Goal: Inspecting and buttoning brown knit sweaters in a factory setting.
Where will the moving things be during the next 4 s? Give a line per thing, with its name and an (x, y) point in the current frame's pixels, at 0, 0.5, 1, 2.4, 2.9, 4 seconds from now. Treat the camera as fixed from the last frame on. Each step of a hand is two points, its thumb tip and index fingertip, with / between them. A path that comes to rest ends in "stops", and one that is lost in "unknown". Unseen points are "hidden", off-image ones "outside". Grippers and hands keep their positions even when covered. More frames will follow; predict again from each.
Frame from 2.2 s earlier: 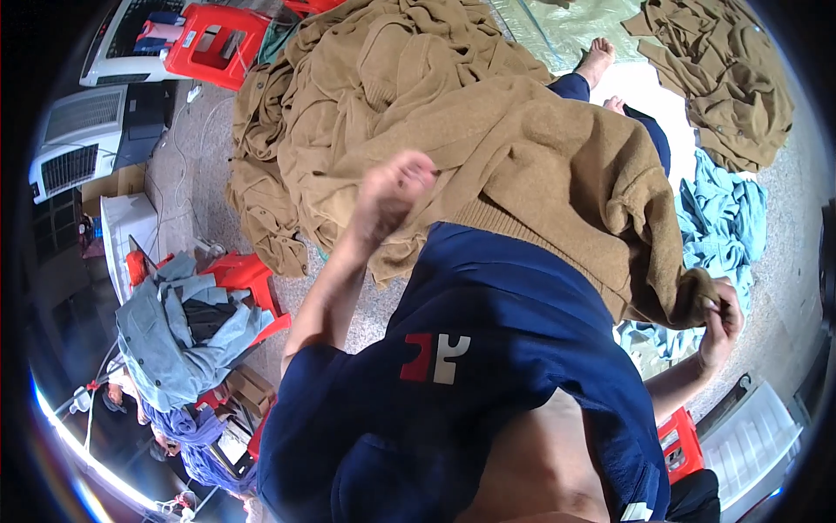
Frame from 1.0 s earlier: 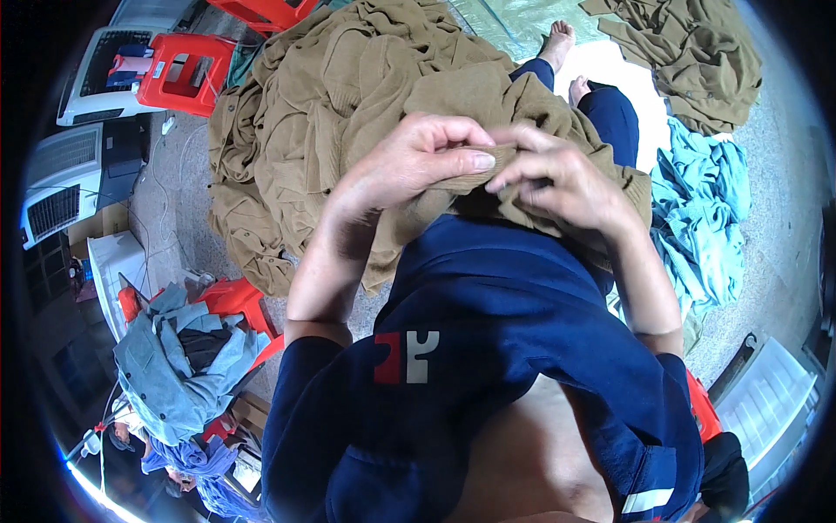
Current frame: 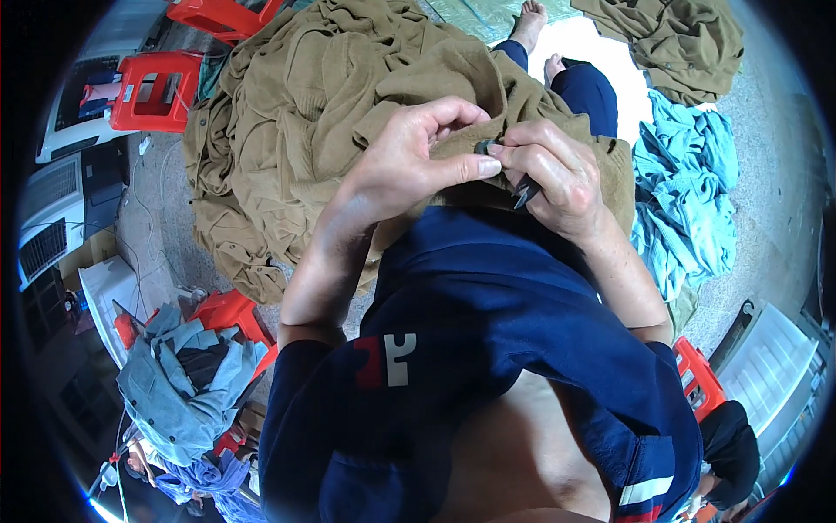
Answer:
brown knit cardigan: (490, 98) (476, 94) (476, 97) (477, 86) (478, 99) (486, 135)
black thread snips: (525, 194) (520, 157) (520, 142) (526, 167) (538, 152) (583, 193)
left hand: (498, 150)/(497, 137) (477, 144)/(465, 126) (470, 135)/(455, 127) (500, 170)/(495, 138) (497, 168)/(474, 155) (380, 165)/(365, 165)
right hand: (511, 162)/(509, 153) (488, 144)/(500, 132) (513, 138)/(513, 122) (488, 159)/(501, 134) (506, 155)/(516, 150) (589, 192)/(584, 175)

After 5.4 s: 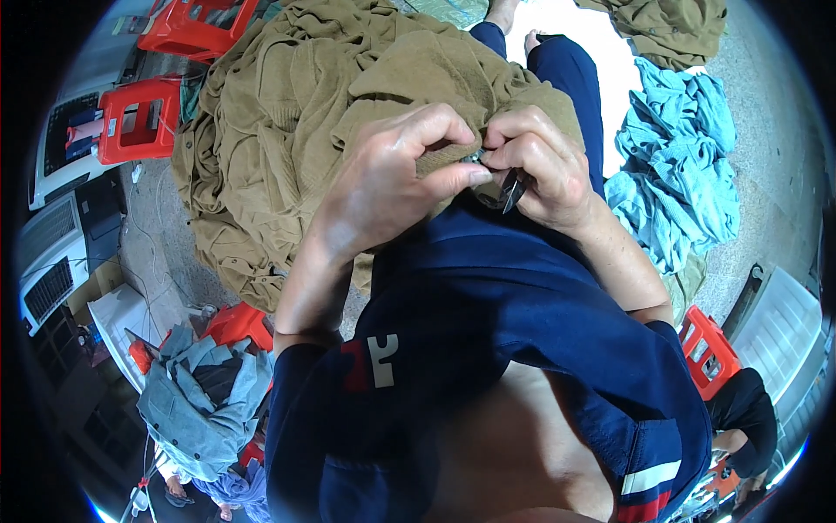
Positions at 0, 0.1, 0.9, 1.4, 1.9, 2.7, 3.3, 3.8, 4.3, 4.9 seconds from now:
brown knit cardigan: (451, 92) (450, 89) (453, 83) (456, 132) (452, 135) (456, 93) (446, 89) (447, 91) (438, 100) (444, 90)
black thread snips: (512, 190) (511, 190) (506, 128) (612, 153) (548, 174) (520, 220) (501, 187) (505, 151) (511, 156) (521, 188)
left hand: (480, 172)/(463, 145) (472, 175)/(464, 146) (468, 130)/(451, 131) (367, 183)/(348, 169) (328, 196)/(316, 186) (465, 121)/(458, 123) (465, 175)/(462, 132) (457, 170)/(442, 134) (434, 145)/(447, 139) (447, 126)/(447, 115)
right hand: (484, 166)/(499, 159) (479, 169)/(497, 158) (492, 134)/(500, 119) (593, 162)/(584, 145) (524, 178)/(532, 164) (475, 162)/(494, 166) (466, 157)/(471, 151) (474, 156)/(468, 139) (478, 160)/(470, 143) (473, 162)/(484, 159)

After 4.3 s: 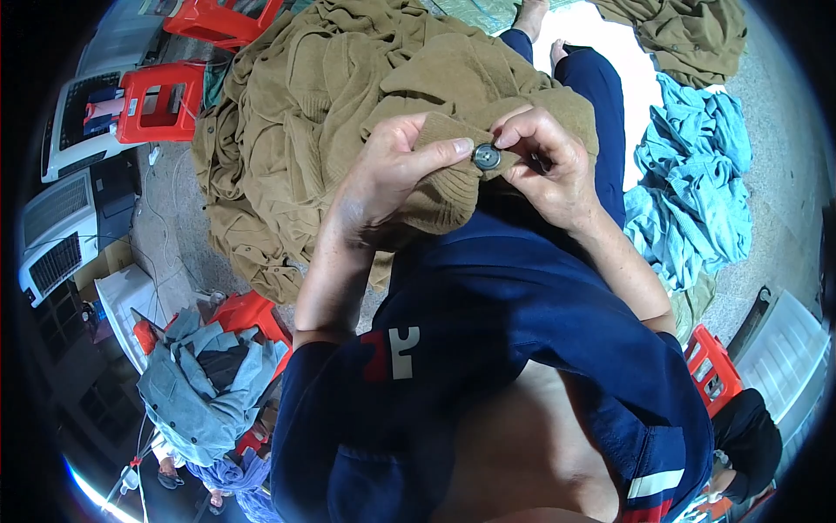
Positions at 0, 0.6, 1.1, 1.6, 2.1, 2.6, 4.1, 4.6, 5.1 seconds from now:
brown knit cardigan: (473, 102) (482, 92) (477, 97) (476, 96) (471, 100) (478, 96) (491, 116) hidden outside
black thread snips: (539, 162) (550, 192) (522, 187) (524, 156) (532, 149) (541, 185) hidden hidden hidden
left hand: (468, 144)/(479, 141) (482, 127)/(482, 116) (471, 153)/(475, 140) (484, 165)/(474, 127) (482, 173)/(467, 150) (478, 160)/(476, 153) (398, 151)/(385, 140) (334, 147)/(329, 147) (365, 133)/(342, 120)
right hand: (507, 163)/(502, 146) (505, 164)/(517, 161) (497, 164)/(499, 159) (492, 157)/(490, 130) (498, 165)/(507, 152) (502, 166)/(517, 157) (514, 159)/(507, 136) unknown

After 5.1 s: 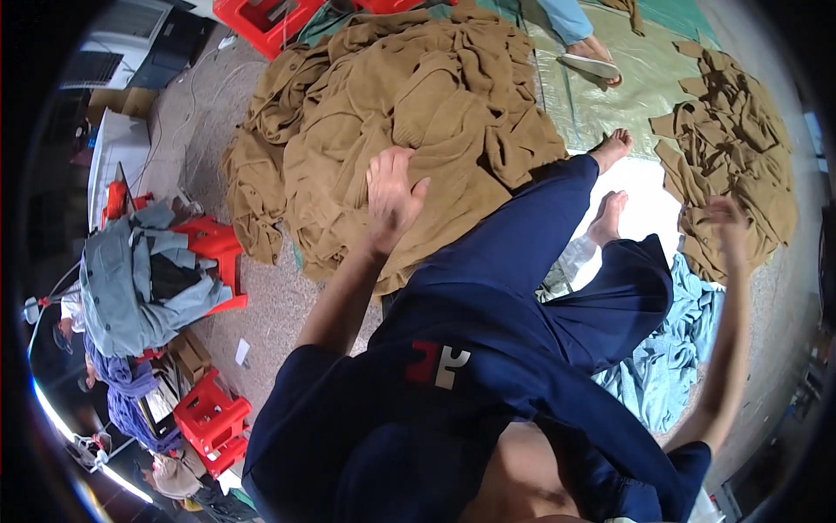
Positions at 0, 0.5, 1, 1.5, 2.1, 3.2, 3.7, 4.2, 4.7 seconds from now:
brown knit cardigan: (431, 183) (438, 197) (454, 245) (526, 296) (495, 307) (539, 225) (547, 260) (576, 266) (647, 395)
left hand: (431, 174)/(421, 152) (467, 158)/(450, 155) (492, 339)/(488, 313) (467, 319)/(467, 311) (499, 119)/(523, 122) outside (415, 70)/(422, 66) (583, 154)/(599, 149) outside
right hand: (725, 220)/(721, 206) (513, 196)/(505, 182) (556, 270)/(544, 255) (675, 339)/(677, 343) (544, 397)/(542, 372) unknown

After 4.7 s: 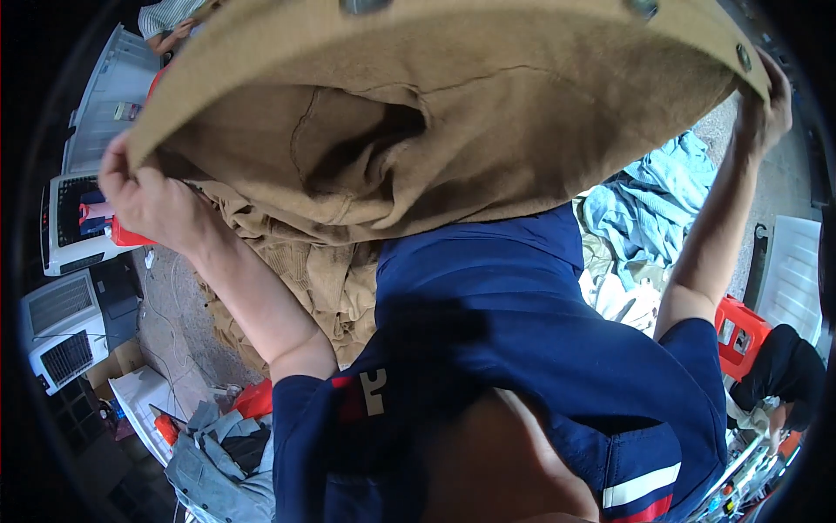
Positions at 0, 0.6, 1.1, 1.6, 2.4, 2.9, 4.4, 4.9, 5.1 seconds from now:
brown knit cardigan: (431, 124) (434, 163) (410, 172) (429, 161) (430, 160) (439, 153) (431, 122) (416, 122) (416, 121)
black thread snips: hidden hidden hidden hidden (550, 100) hidden (478, 212) (469, 192) (445, 183)
left hand: (145, 136)/(138, 127) (329, 189)/(327, 177) (313, 203)/(296, 187) (291, 171)/(277, 136) (368, 207)/(364, 203) (350, 204)/(345, 196) (419, 168)/(421, 163) (426, 190)/(416, 166) (423, 195)/(408, 168)
right hand: (743, 65)/(746, 53) (518, 192)/(515, 173) (568, 114)/(564, 105) (623, 113)/(620, 101) (519, 113)/(503, 105) (552, 90)/(542, 85) (454, 189)/(441, 178) (438, 186)/(427, 170) (426, 186)/(418, 163)

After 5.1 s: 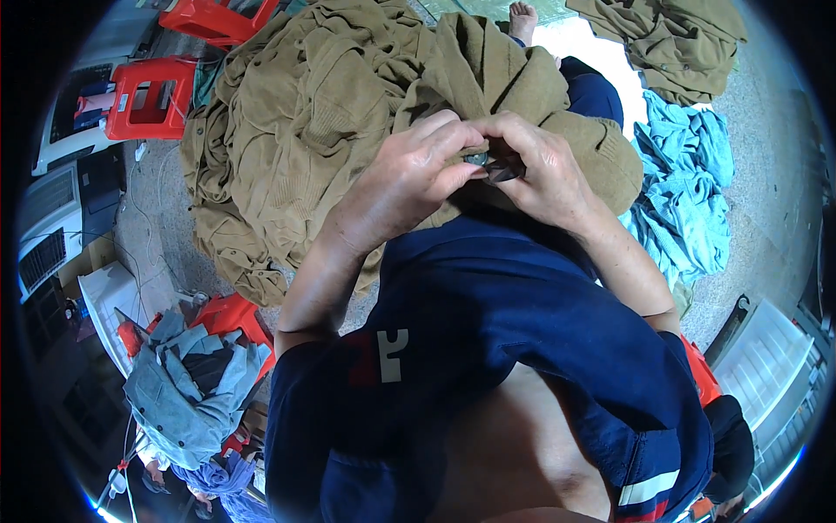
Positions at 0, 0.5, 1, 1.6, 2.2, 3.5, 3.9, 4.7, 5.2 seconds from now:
brown knit cardigan: (499, 94) (497, 98) (484, 133) (494, 133) (493, 96) (479, 134) (495, 129) (486, 114) (493, 114)
black thread snips: (506, 170) (524, 161) (538, 176) (576, 219) (517, 175) (565, 168) (549, 173) (508, 185) (493, 205)
left hand: (480, 175)/(475, 142) (473, 162)/(455, 153) (400, 172)/(395, 163) (409, 128)/(416, 126) (485, 178)/(477, 144) (370, 154)/(370, 142) (402, 131)/(411, 125) (435, 142)/(431, 136) (448, 153)/(445, 137)
right hand: (483, 164)/(485, 139) (500, 158)/(508, 149) (546, 184)/(538, 165) (558, 184)/(549, 169) (484, 164)/(488, 133) (562, 169)/(563, 150) (560, 162)/(558, 151) (491, 165)/(484, 157) (475, 178)/(476, 171)

